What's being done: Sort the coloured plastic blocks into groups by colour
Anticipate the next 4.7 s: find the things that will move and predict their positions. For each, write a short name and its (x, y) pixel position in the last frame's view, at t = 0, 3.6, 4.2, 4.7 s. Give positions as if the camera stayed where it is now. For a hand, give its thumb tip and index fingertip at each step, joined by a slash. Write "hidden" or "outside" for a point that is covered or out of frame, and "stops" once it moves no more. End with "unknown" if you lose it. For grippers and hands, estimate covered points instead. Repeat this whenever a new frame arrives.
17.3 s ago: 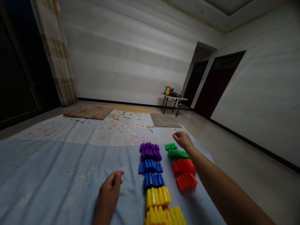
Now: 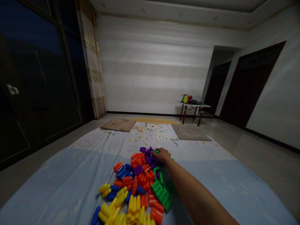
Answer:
pile of coloured plastic blocks: (136, 187) outside (116, 213) (117, 204)
right hand: (152, 152)/(156, 150) (168, 183)/(163, 178) (192, 207)/(186, 200) (191, 205)/(186, 200)

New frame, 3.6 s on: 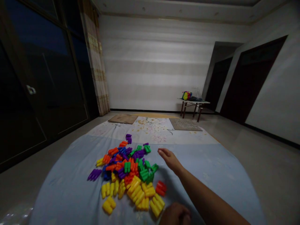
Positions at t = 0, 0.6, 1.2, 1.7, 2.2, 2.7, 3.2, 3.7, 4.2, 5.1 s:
pile of coloured plastic blocks: (129, 175) (125, 169) (125, 169) (127, 168) (129, 168) (127, 171) (125, 175) (121, 173) (121, 176) hidden
purple plastic block: (128, 138) (128, 138) (128, 138) (128, 138) (128, 141) (128, 144) (128, 148) (128, 148) (128, 148) hidden
left hand: (188, 220)/(191, 216) (151, 186)/(152, 178) (141, 151)/(139, 145) (148, 150)/(148, 149) (132, 140)/(131, 137) unknown
right hand: (159, 151)/(157, 151) (175, 168)/(173, 166) (175, 168)/(172, 166) unknown

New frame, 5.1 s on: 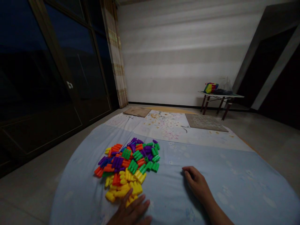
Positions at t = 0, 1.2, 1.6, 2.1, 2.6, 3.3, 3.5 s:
pile of coloured plastic blocks: hidden (123, 160) (123, 160) (124, 160) (123, 161) (129, 161) (129, 161)

